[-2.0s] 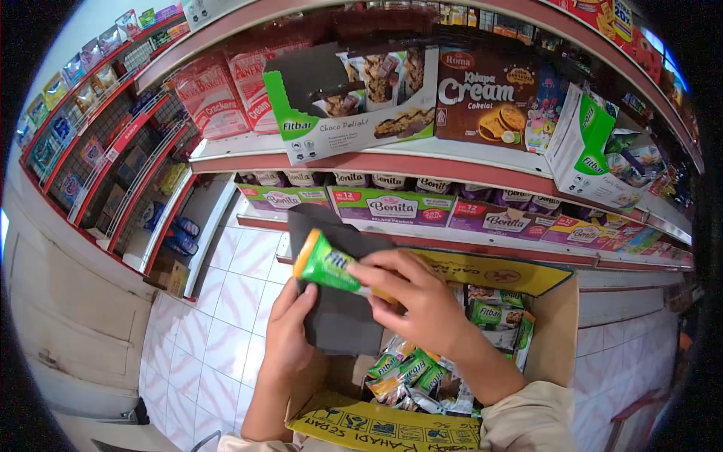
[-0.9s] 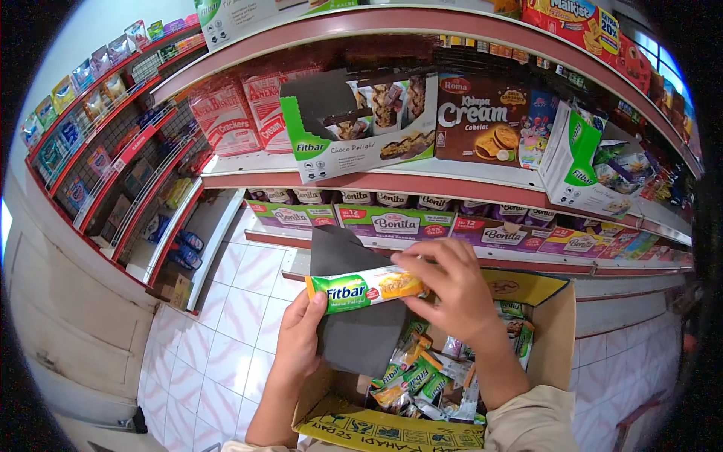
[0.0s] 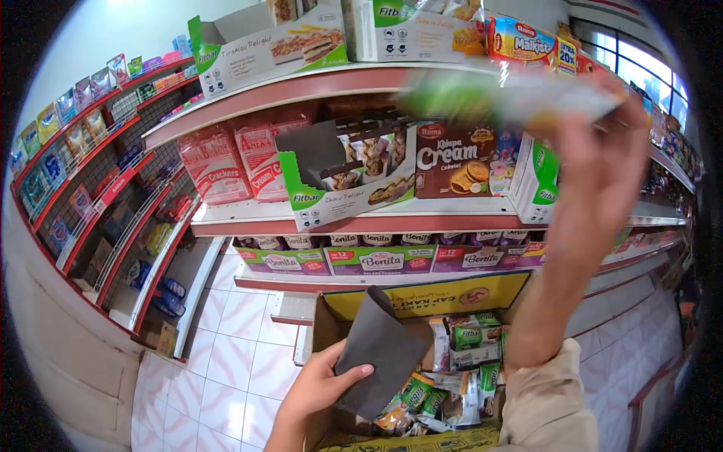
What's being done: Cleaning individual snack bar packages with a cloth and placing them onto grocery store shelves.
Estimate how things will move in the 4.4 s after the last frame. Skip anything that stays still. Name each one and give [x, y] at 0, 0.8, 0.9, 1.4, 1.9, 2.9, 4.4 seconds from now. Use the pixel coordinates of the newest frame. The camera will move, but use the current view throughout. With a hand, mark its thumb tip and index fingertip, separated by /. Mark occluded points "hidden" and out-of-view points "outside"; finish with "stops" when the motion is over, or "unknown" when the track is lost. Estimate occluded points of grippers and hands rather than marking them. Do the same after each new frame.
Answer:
dark grey cloth: [378, 353] [380, 353] [378, 350] [354, 332] [353, 334] [437, 236] [420, 286]
green and yellow Fitbar snack bar: hidden hidden hidden hidden [405, 386] [411, 315] [444, 250]
left hand: [372, 370]/[366, 344] [370, 367]/[369, 343] [368, 365]/[367, 343] [332, 342]/[336, 325] [334, 344]/[336, 324] [392, 244]/[431, 244] [392, 255]/[400, 246]
right hand: [566, 117]/[592, 83] outside outside [459, 353]/[458, 338] [420, 399]/[397, 371] [438, 329]/[409, 323] [467, 264]/[445, 233]

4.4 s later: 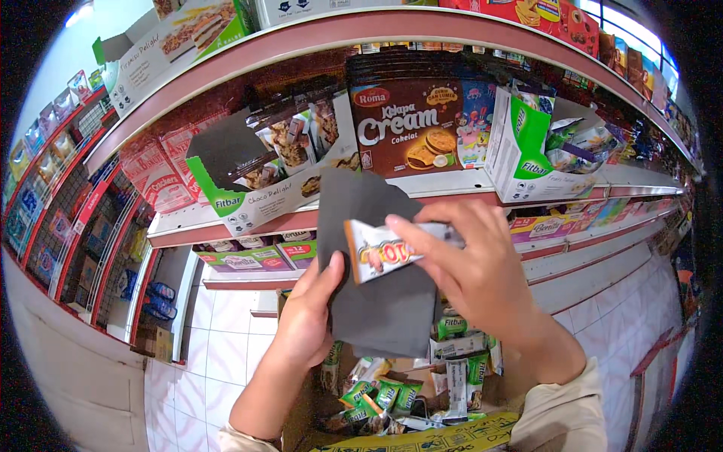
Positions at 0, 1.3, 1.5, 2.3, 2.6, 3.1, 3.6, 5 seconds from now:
dark grey cloth: [378, 288] [365, 247] [371, 242] [390, 255] [402, 251] [404, 266] [417, 302] [381, 286]
green and yellow Fitbar snack bar: [401, 246] [405, 235] [407, 234] [449, 198] hidden hidden hidden hidden
left hand: [338, 255]/[354, 240] [351, 263]/[369, 244] [360, 270]/[375, 247] [366, 273]/[385, 253] [379, 260]/[395, 241] [389, 272]/[401, 251] [409, 305]/[416, 295] [346, 247]/[369, 236]
right hand: [434, 261]/[398, 228] [416, 281]/[422, 210] [416, 287]/[424, 245] [473, 194]/[462, 114] unknown

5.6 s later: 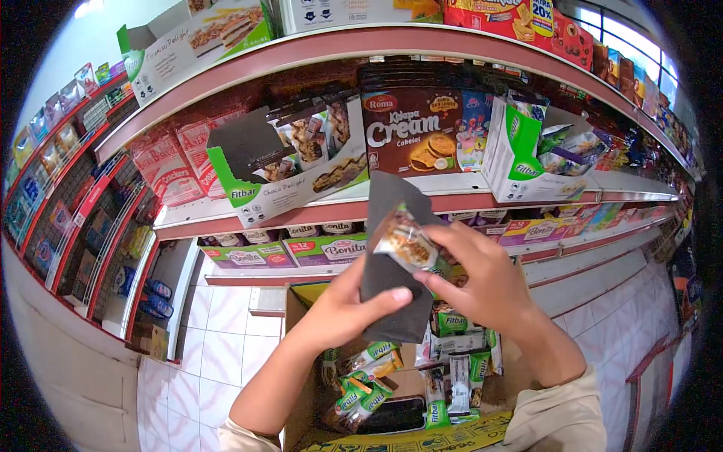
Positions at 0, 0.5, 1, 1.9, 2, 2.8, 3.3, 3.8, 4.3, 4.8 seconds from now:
dark grey cloth: [393, 271] [388, 273] [371, 263] [410, 289] [406, 289] [357, 239] [365, 224] [373, 216] stops
green and brown Fitbar snack bar: [416, 245] [465, 236] [430, 229] [427, 239] [419, 243] [432, 237] [414, 265] [408, 277] stops
left hand: [392, 280]/[397, 251] [371, 263]/[381, 245] [336, 245]/[351, 228] [409, 300]/[413, 261] [404, 297]/[406, 258] [332, 269]/[327, 221] [346, 283]/[347, 231] [356, 309]/[356, 264] unknown
right hand: [427, 278]/[425, 236] [446, 265]/[475, 196] [465, 247]/[472, 188] [431, 268]/[442, 213] [430, 271]/[435, 218] [459, 255]/[438, 220] [451, 271]/[436, 246] [452, 278]/[439, 264] stops

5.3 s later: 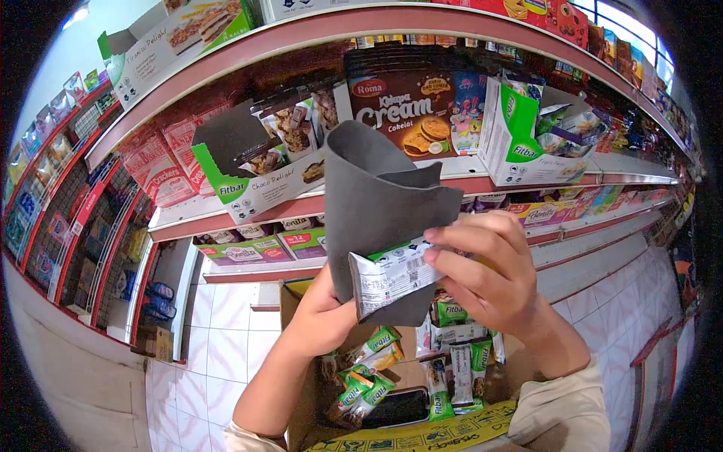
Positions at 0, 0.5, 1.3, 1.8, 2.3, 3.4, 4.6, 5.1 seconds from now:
dark grey cloth: [378, 209] [417, 236] [443, 307] [439, 306] [442, 307] [441, 313] [470, 195] [411, 190]
green and brown Fitbar snack bar: [407, 271] [417, 259] [422, 202] [390, 162] outside hidden [123, 36] [123, 36]
left hand: [374, 297]/[375, 255] [409, 299]/[410, 262] [410, 332]/[426, 290] [408, 327]/[427, 285] [408, 332]/[433, 291] [407, 331]/[432, 295] [448, 214]/[453, 169] [405, 161]/[439, 165]
right hand: [447, 272]/[435, 255] [438, 273]/[439, 253] [449, 232]/[454, 179] [401, 166]/[419, 31] unknown

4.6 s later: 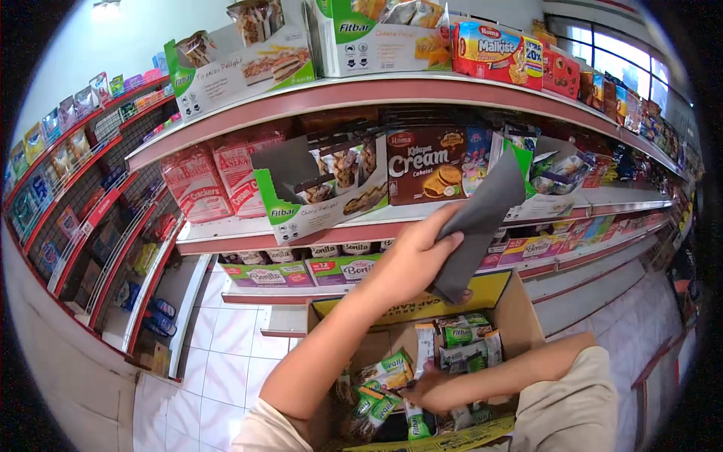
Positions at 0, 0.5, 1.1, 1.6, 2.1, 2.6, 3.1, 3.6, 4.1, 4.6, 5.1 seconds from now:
dark grey cloth: [480, 226] [435, 222] [432, 211] [414, 211] [456, 222] [444, 243] [439, 249] [417, 226] [418, 229] [442, 242] [439, 245]
green and yellow Fitbar snack bar: hidden [460, 251] [450, 186] [452, 191] [502, 165] [472, 176] [431, 183] [445, 200] [440, 196] [449, 193] [442, 204]
left hand: [463, 240]/[467, 206] [432, 198]/[456, 202] [456, 235]/[443, 199] [423, 212]/[418, 189] [458, 224]/[464, 217] [386, 203]/[438, 197] [403, 212]/[431, 198] [377, 217]/[429, 198] [376, 216]/[422, 195] [384, 204]/[441, 190] [425, 230]/[411, 195]
right hand: [424, 404]/[418, 393] [487, 186]/[476, 179] [448, 200]/[464, 166] [455, 206]/[453, 146] [493, 178]/[507, 143] [484, 202]/[513, 144] [460, 217]/[454, 179] [460, 229]/[460, 187] [455, 227]/[456, 171] [481, 207]/[477, 189] [478, 201]/[476, 182]

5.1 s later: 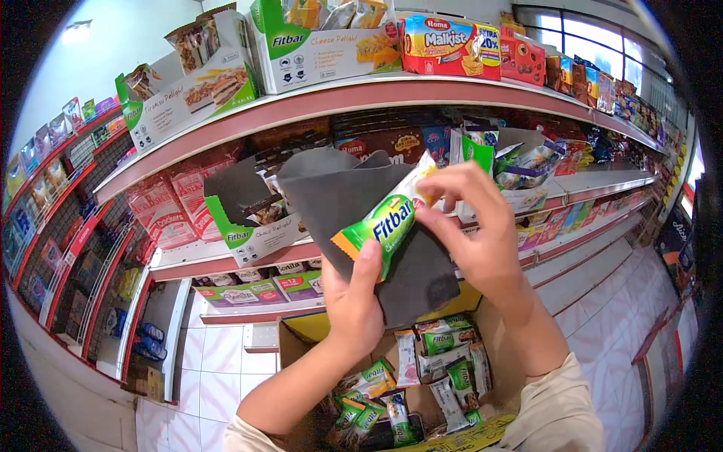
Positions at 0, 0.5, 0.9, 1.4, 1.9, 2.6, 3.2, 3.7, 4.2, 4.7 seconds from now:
dark grey cloth: [390, 260] [479, 281] [482, 285] [431, 243] [383, 232] [412, 247] [337, 218] [439, 230] [401, 250] [360, 255]
green and yellow Fitbar snack bar: [390, 217] [438, 160] [396, 71] [359, 13] hidden hidden hidden hidden hidden hidden
green and white Fitbar snack bar: hidden hidden hidden hidden hidden [426, 332] [403, 255] [464, 164] [435, 181] [387, 234]
left hand: [371, 247]/[358, 209] [444, 314]/[474, 280] [429, 301]/[470, 258] [392, 275]/[412, 216] [373, 237]/[360, 186] [397, 238]/[390, 191] [323, 236]/[327, 202] [413, 282]/[425, 213] [345, 226]/[364, 208] [353, 283]/[343, 220]
right hand: [430, 209]/[425, 189] [455, 164]/[437, 120] outside outside [444, 313]/[446, 305] [439, 346]/[426, 342] [410, 270]/[389, 150] [453, 200]/[494, 108] [473, 194]/[494, 167] [407, 274]/[402, 228]

